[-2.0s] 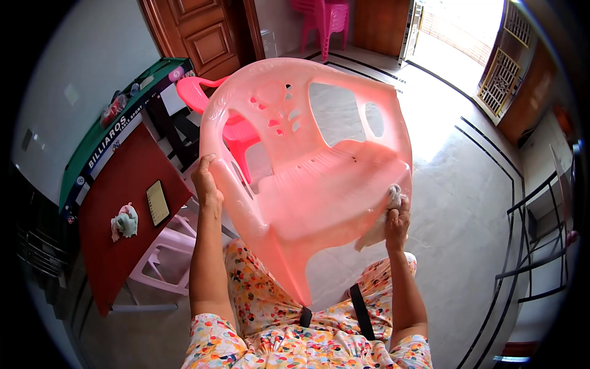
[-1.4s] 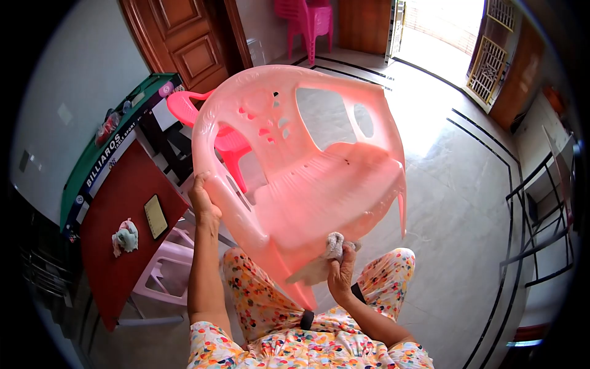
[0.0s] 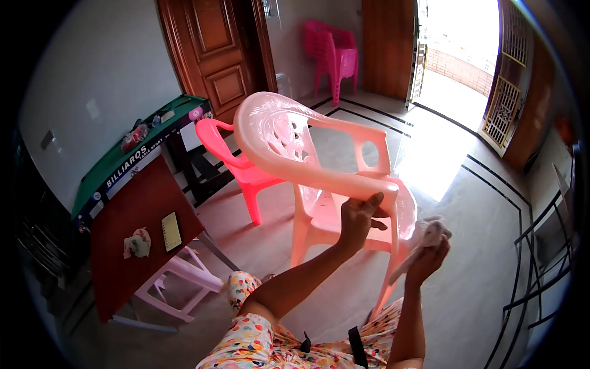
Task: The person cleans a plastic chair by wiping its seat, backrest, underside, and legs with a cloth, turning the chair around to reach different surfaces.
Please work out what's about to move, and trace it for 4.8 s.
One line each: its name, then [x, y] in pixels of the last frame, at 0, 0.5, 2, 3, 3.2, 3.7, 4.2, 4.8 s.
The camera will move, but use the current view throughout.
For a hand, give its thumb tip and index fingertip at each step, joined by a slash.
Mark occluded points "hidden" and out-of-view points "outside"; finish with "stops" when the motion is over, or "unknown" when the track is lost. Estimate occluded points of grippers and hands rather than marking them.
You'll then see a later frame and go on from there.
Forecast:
light pink plastic chair: [327, 184] [326, 178] [309, 216] [317, 223] [322, 220] [323, 212] [320, 215] [318, 214]
whitish wiping cloth: [427, 237] [393, 221] [418, 215] [349, 185] [406, 173] [420, 236] [345, 250] [344, 240]
left hand: [380, 194]/[382, 196] [297, 180]/[312, 188] [222, 181]/[234, 186] [222, 180]/[229, 183] [220, 179]/[229, 186] [217, 169]/[226, 173] [216, 173]/[227, 169] [217, 176]/[226, 170]
right hand: [434, 244]/[437, 235] [388, 228]/[390, 221] [421, 217]/[420, 214] [316, 180]/[323, 165] [395, 166]/[402, 150] [432, 233]/[431, 227] [351, 231]/[371, 211] [350, 231]/[363, 217]

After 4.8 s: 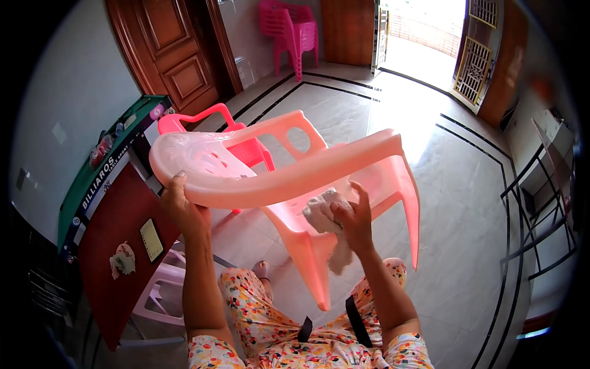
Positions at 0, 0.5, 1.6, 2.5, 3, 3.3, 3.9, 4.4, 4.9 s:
whitish wiping cloth: [327, 217] [320, 213] [366, 190] [342, 172] [346, 194] [384, 212] [373, 169] [328, 230] [362, 215]
left hand: [177, 173]/[187, 164] [180, 176]/[190, 169] [182, 175]/[190, 167] [175, 161]/[185, 160] [175, 157]/[184, 155] [174, 159]/[184, 158] [175, 158]/[185, 159] [174, 158]/[183, 151] [175, 156]/[184, 150]
right hand: [332, 206]/[343, 189] [284, 234]/[280, 230] [373, 168]/[375, 157] [332, 188]/[339, 172] [351, 212]/[353, 197] [395, 227]/[399, 206] [379, 173]/[379, 156] [333, 238]/[341, 216] [373, 234]/[381, 206]

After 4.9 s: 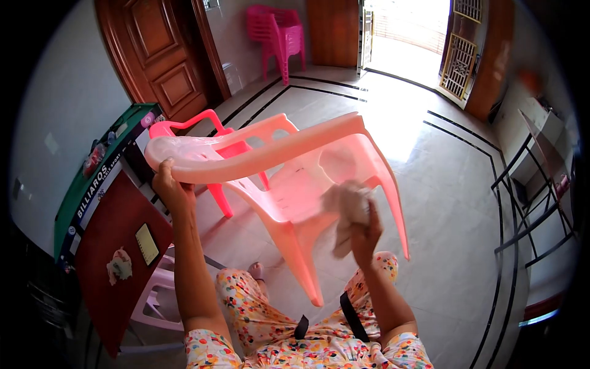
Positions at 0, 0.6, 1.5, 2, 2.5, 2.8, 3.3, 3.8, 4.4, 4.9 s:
light pink plastic chair: [282, 184] [287, 184] [288, 183] [285, 181] [289, 183] [293, 183] [283, 185] [277, 185] [276, 187] [309, 186]
whitish wiping cloth: [348, 208] [377, 160] [380, 145] [322, 136] [391, 211] [404, 244] [388, 192] [328, 208] [292, 260] [319, 261]
left hand: [168, 159]/[176, 153] [167, 157]/[177, 155] [167, 156]/[177, 155] [168, 153]/[179, 152] [165, 154]/[177, 156] [165, 156]/[176, 156] [166, 153]/[177, 152] [167, 153]/[175, 152] [171, 154]/[181, 156] [229, 156]/[243, 172]
right hand: [361, 226]/[367, 198] [382, 169]/[388, 149] [381, 161]/[402, 133] [327, 148]/[331, 121] [401, 200]/[404, 192] [411, 242]/[413, 238] [400, 195]/[410, 181] [332, 217]/[336, 202] [301, 256]/[296, 248] [334, 257]/[330, 246]

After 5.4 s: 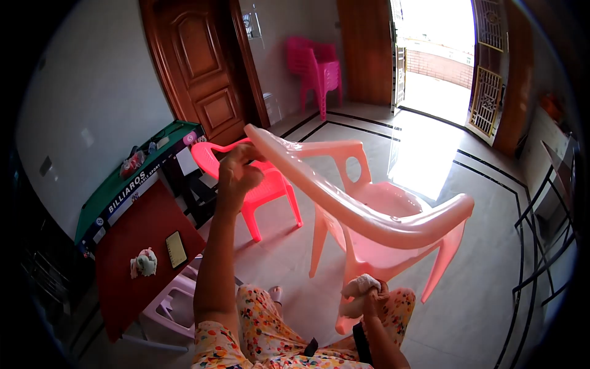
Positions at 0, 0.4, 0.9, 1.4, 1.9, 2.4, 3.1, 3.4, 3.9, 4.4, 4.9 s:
light pink plastic chair: [364, 217] [367, 212] [345, 194] [318, 180] [325, 167] [331, 168] [325, 169] [322, 172] [308, 168] [300, 172] [297, 172]
whitish wiping cloth: [359, 291] [363, 289] [380, 272] [378, 243] [403, 233] [368, 218] [371, 232] [356, 205] [383, 271] [389, 169] [371, 162]
left hand: [260, 171]/[262, 152] [261, 136]/[258, 139] [273, 109]/[275, 113] [236, 112]/[236, 115] [238, 88]/[243, 86] [238, 86]/[241, 88] [232, 93]/[231, 84] [222, 94]/[224, 87] [235, 93]/[237, 95] [251, 93]/[253, 96] [250, 100]/[248, 102]
right hand: [373, 288]/[372, 281] [378, 286]/[375, 279] [395, 263]/[390, 260] [389, 230]/[383, 224] [414, 236]/[419, 227] [362, 223]/[369, 217] [366, 235]/[373, 228] [355, 211]/[361, 202] [382, 277]/[388, 273] [409, 171]/[408, 166] [388, 132]/[384, 130]

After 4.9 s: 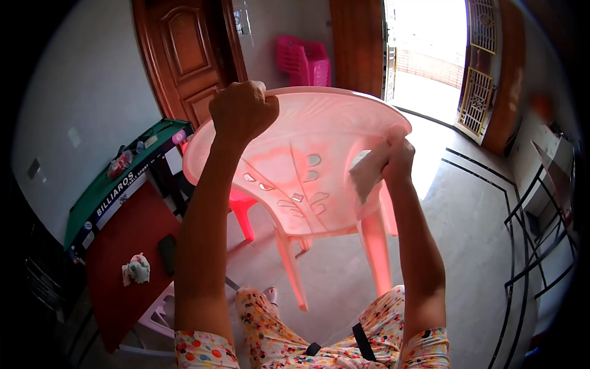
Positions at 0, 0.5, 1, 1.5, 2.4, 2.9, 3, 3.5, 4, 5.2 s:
light pink plastic chair: [304, 175] [312, 175] [321, 172] [321, 178] [328, 177] [330, 175] [328, 174] [321, 175] [318, 179] [330, 181]
whitish wiping cloth: [373, 164] [339, 130] [303, 187] [321, 236] [337, 248] [365, 161] [359, 187] [337, 263] [341, 141] [339, 154]
left hand: [256, 99]/[253, 102] [328, 92]/[288, 105] [342, 95]/[297, 107] [367, 102]/[330, 98] [374, 103]/[332, 99] [377, 104]/[335, 99] [372, 103]/[329, 99] [362, 100]/[320, 99] [366, 104]/[326, 102] [389, 109]/[353, 107]
right hand: [391, 135]/[386, 133] [313, 130]/[336, 116] [287, 206]/[285, 196] [342, 228]/[340, 214] [348, 245]/[347, 230] [366, 173]/[376, 155] [360, 198]/[366, 182] [348, 255]/[349, 248] [337, 154]/[347, 128] [315, 170]/[329, 146]

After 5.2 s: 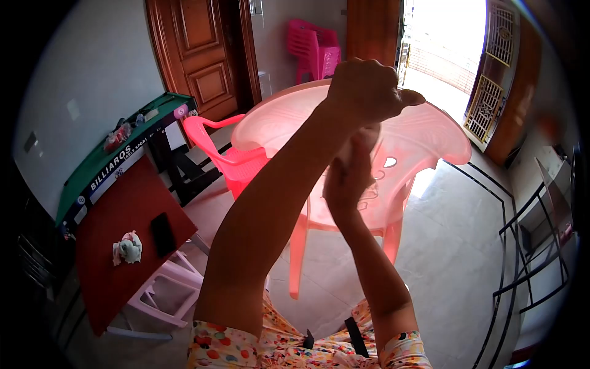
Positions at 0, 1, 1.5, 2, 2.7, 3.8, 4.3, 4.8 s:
light pink plastic chair: [350, 171] [363, 166] [382, 171] [379, 182] [369, 191] [353, 182] [348, 188] [350, 182]
whitish wiping cloth: [361, 143] [349, 224] [366, 224] [369, 230] [383, 234] [316, 171] [382, 167] [352, 218]
left hand: [421, 104]/[382, 96] [366, 89]/[322, 91] [353, 103]/[326, 109] [303, 140]/[288, 142] [312, 165]/[302, 169] [261, 153]/[290, 149] [282, 158]/[285, 171] [282, 143]/[288, 154]
right hand: [334, 156]/[352, 133] [353, 227]/[353, 219] [371, 225]/[370, 218] [373, 233]/[373, 225] [389, 231]/[390, 221] [300, 190]/[300, 169] [398, 173]/[407, 151] [356, 208]/[360, 197]

